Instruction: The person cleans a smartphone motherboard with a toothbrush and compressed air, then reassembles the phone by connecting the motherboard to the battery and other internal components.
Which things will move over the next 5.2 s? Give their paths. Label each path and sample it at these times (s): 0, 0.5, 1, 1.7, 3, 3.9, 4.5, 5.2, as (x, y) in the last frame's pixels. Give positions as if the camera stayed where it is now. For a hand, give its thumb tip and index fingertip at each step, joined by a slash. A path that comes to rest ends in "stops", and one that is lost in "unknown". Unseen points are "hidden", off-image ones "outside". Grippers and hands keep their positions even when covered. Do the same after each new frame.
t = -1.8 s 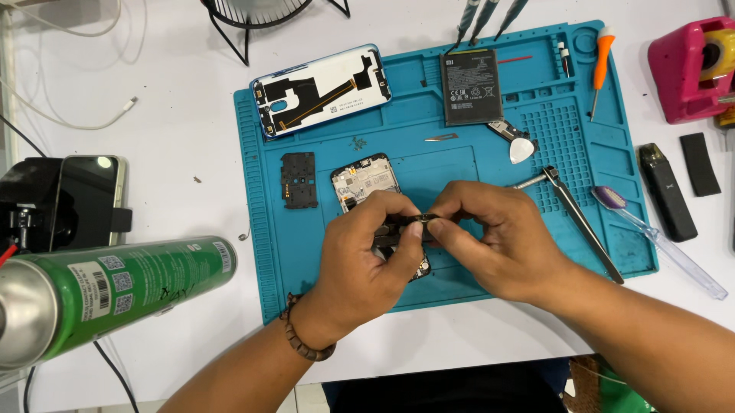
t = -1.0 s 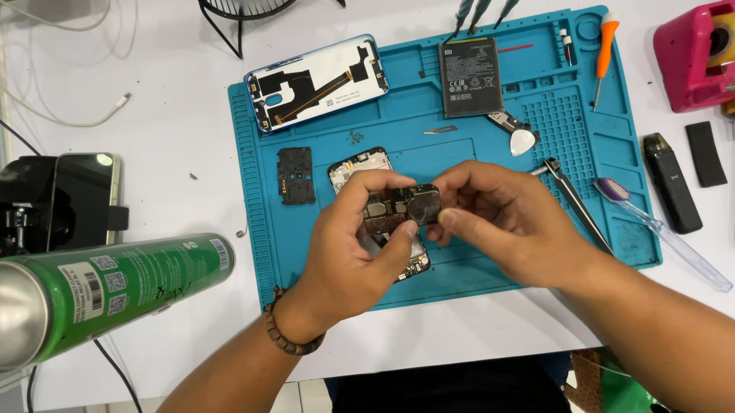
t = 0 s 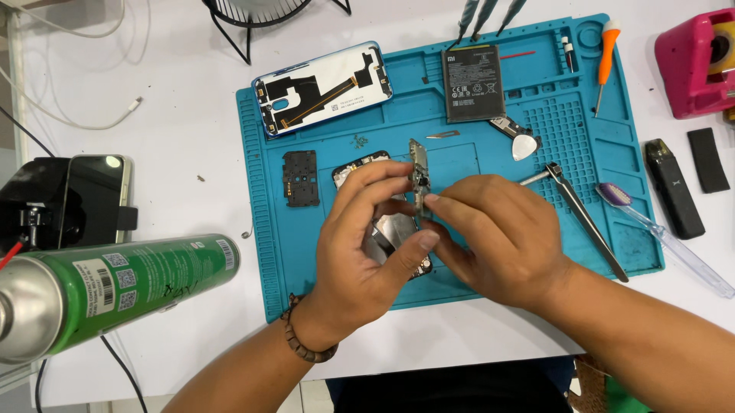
smartphone motherboard: (419, 181) (425, 189) (445, 164) (434, 176) (466, 146) (467, 151) (463, 152) (437, 170)
phone frame with screen: (385, 219) (385, 219) (385, 219) (385, 219) (416, 217) stops
left hand: (428, 232)/(413, 180) (400, 203)/(413, 183) (362, 181)/(360, 137) (350, 179)/(357, 149) (385, 192)/(392, 142) (405, 203)/(401, 150) stops
right hand: (430, 223)/(429, 200) (447, 192)/(445, 166) (470, 176)/(470, 166) (457, 177)/(453, 179) (489, 160)/(490, 149) (493, 158)/(490, 154) (494, 154)/(489, 157) (474, 178)/(471, 165)

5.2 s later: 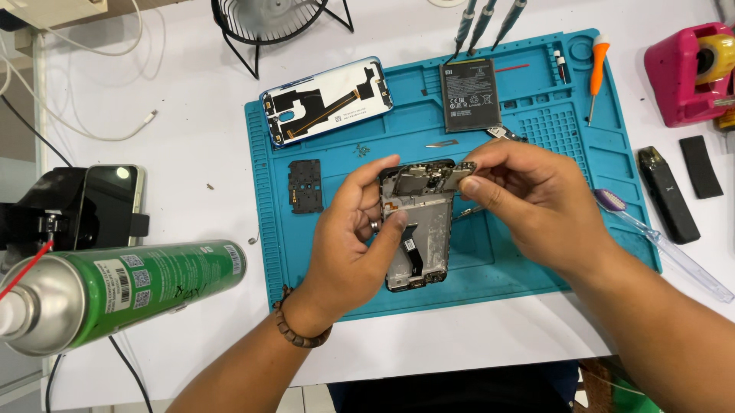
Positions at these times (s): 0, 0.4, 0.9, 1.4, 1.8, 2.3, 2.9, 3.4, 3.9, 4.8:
smartphone motherboard: (433, 178) (430, 180) (426, 187) (424, 191) (425, 192) (423, 195) (425, 198) (423, 202) (421, 201) (404, 191)
phone frame with screen: (416, 226) (415, 227) (417, 227) (418, 228) (419, 230) (419, 236) (420, 239) (419, 240) (419, 238) (410, 230)
left hand: (403, 211)/(396, 159) (404, 213)/(397, 161) (405, 215)/(398, 161) (406, 217)/(398, 161) (405, 217)/(400, 163) (406, 216)/(404, 169) (407, 219)/(408, 173) (404, 218)/(410, 179) (407, 214)/(408, 176) (389, 208)/(384, 171)
right hand: (468, 185)/(465, 173) (463, 188)/(464, 175) (463, 183)/(460, 180) (463, 185)/(459, 185) (459, 190)/(459, 183) (456, 191)/(464, 188) (453, 195)/(466, 193) (450, 196)/(451, 188) (452, 196)/(451, 189) (446, 204)/(444, 201)

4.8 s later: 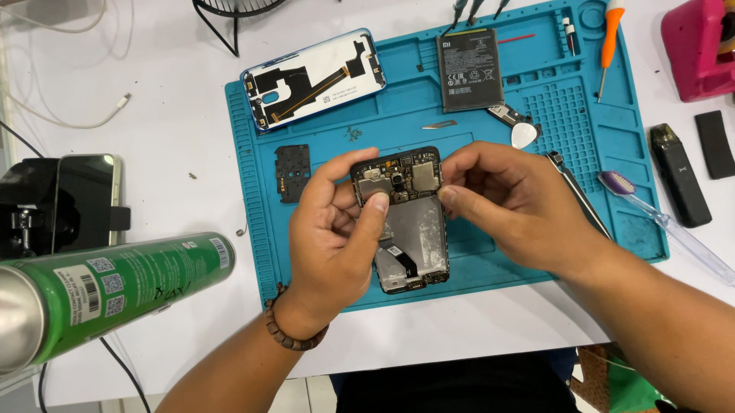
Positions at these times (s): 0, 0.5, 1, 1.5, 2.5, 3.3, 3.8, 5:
smartphone motherboard: (397, 179) (402, 186) (406, 201) (410, 209) (422, 228) (423, 231) (426, 234) (380, 157)
phone frame with screen: (404, 221) (405, 222) (409, 226) (412, 222) (422, 228) (423, 230) (426, 232) (402, 197)
left hand: (381, 198)/(375, 157) (384, 207)/(377, 166) (388, 222)/(378, 181) (393, 231)/(381, 192) (405, 243)/(397, 217) (407, 245)/(399, 219) (409, 247)/(404, 220) (357, 184)/(371, 167)
right hand: (443, 192)/(440, 189) (448, 192)/(444, 191) (456, 193)/(445, 192) (460, 197)/(450, 193) (463, 205)/(454, 202) (465, 207)/(458, 206) (465, 205)/(463, 209) (440, 195)/(434, 153)

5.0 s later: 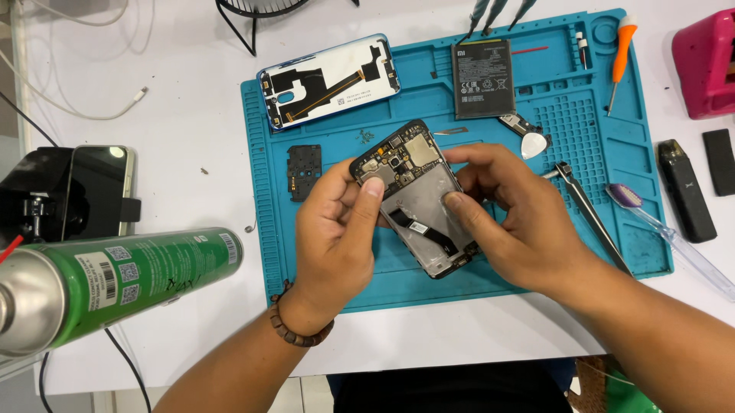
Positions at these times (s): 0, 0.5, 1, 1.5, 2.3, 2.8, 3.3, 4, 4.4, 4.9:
smartphone motherboard: (396, 159) (384, 150) (389, 146) (400, 164) (405, 172) (394, 153) (397, 140) (396, 143) (402, 150) (416, 160)
phone frame with screen: (416, 200) (414, 186) (417, 180) (410, 210) (412, 222) (410, 202) (409, 180) (406, 181) (412, 187) (420, 194)
black phone battery: (483, 79) (483, 79) (483, 79) (483, 79) (477, 73) (463, 164) (425, 199) (417, 202) (421, 206) (427, 212)
left hand: (374, 185)/(386, 169) (369, 185)/(357, 136) (384, 180)/(362, 126) (389, 183)/(382, 139) (417, 223)/(381, 140) (414, 219)/(367, 135) (403, 206)/(362, 128) (397, 202)/(361, 131) (401, 209)/(366, 138) (404, 198)/(406, 173)
right hand: (453, 199)/(448, 158) (415, 245)/(418, 189) (428, 243)/(434, 219) (469, 186)/(484, 163) (473, 95)/(512, 74) (489, 162)/(499, 168) (451, 196)/(463, 202) (439, 207)/(460, 188) (438, 204)/(463, 182) (452, 197)/(457, 190)

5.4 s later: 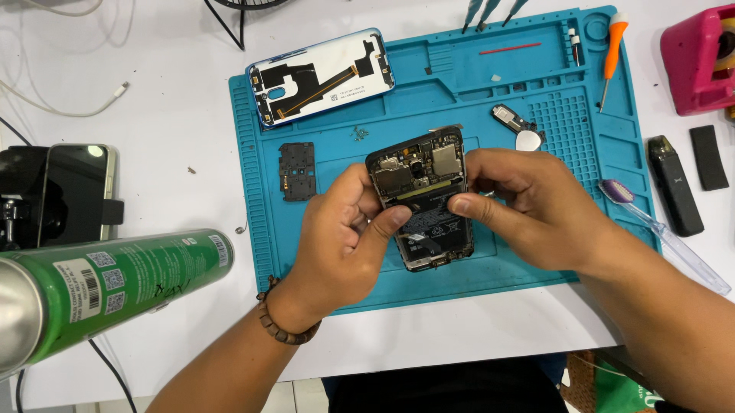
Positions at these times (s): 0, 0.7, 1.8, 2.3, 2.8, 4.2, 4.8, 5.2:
smartphone motherboard: (417, 166) (412, 168) (428, 193) (435, 159) (434, 152) (461, 181) (420, 155) (413, 192)
phone frame with screen: (424, 200) (420, 198) (429, 211) (436, 196) (432, 193) (455, 213) (420, 203) (410, 234)
black phone battery: (430, 220) (427, 218) (436, 230) (442, 214) (437, 214) (455, 238) (416, 226) (395, 268)
left hand: (406, 207)/(405, 188) (405, 199)/(404, 186) (422, 224)/(412, 203) (416, 225)/(417, 160) (428, 220)/(404, 152) (444, 247)/(426, 177) (406, 217)/(396, 163) (394, 229)/(395, 197)
right hand: (453, 198)/(454, 202) (451, 201)/(436, 189) (447, 198)/(438, 194) (456, 180)/(452, 181) (454, 190)/(444, 166) (438, 204)/(455, 182) (445, 174)/(439, 136) (414, 75)/(406, 64)

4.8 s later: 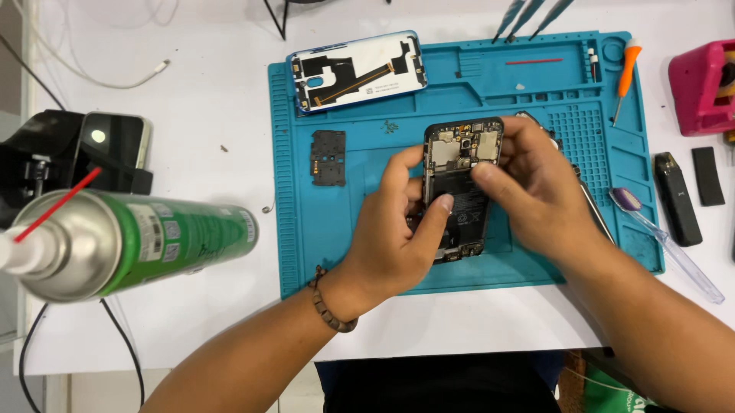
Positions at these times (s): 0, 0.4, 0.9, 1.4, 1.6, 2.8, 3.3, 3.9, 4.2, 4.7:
smartphone motherboard: (464, 146) (460, 175) (471, 189) (464, 181) (460, 172) (398, 145) (403, 141) (405, 168) (399, 171) (400, 173)
phone frame with screen: (459, 190) (453, 215) (458, 228) (452, 222) (452, 218) (426, 175) (434, 171) (447, 178) (443, 182) (443, 183)
black phone battery: (461, 206) (452, 234) (455, 245) (453, 239) (453, 234) (442, 191) (449, 185) (460, 185) stops
black and orange flex cable: (354, 86) (354, 86) (359, 87) (356, 88) (357, 82) (472, 129) (474, 134) (461, 166) (458, 172) (457, 176)
left hand: (451, 199)/(441, 151) (440, 208)/(439, 181) (447, 219)/(446, 199) (446, 213)/(444, 191) (444, 204)/(442, 182) (409, 160)/(408, 138) (412, 161)/(411, 151) (423, 179)/(418, 140) (415, 176)/(412, 148) (419, 171)/(419, 153)
right hand: (484, 166)/(480, 132) (464, 75)/(457, 65) (391, 75)/(385, 65) (396, 76)/(383, 59) (395, 74)/(386, 68) (514, 163)/(511, 150) (513, 176)/(512, 144) (507, 170)/(495, 163) (502, 177)/(490, 172) (504, 180)/(488, 174)

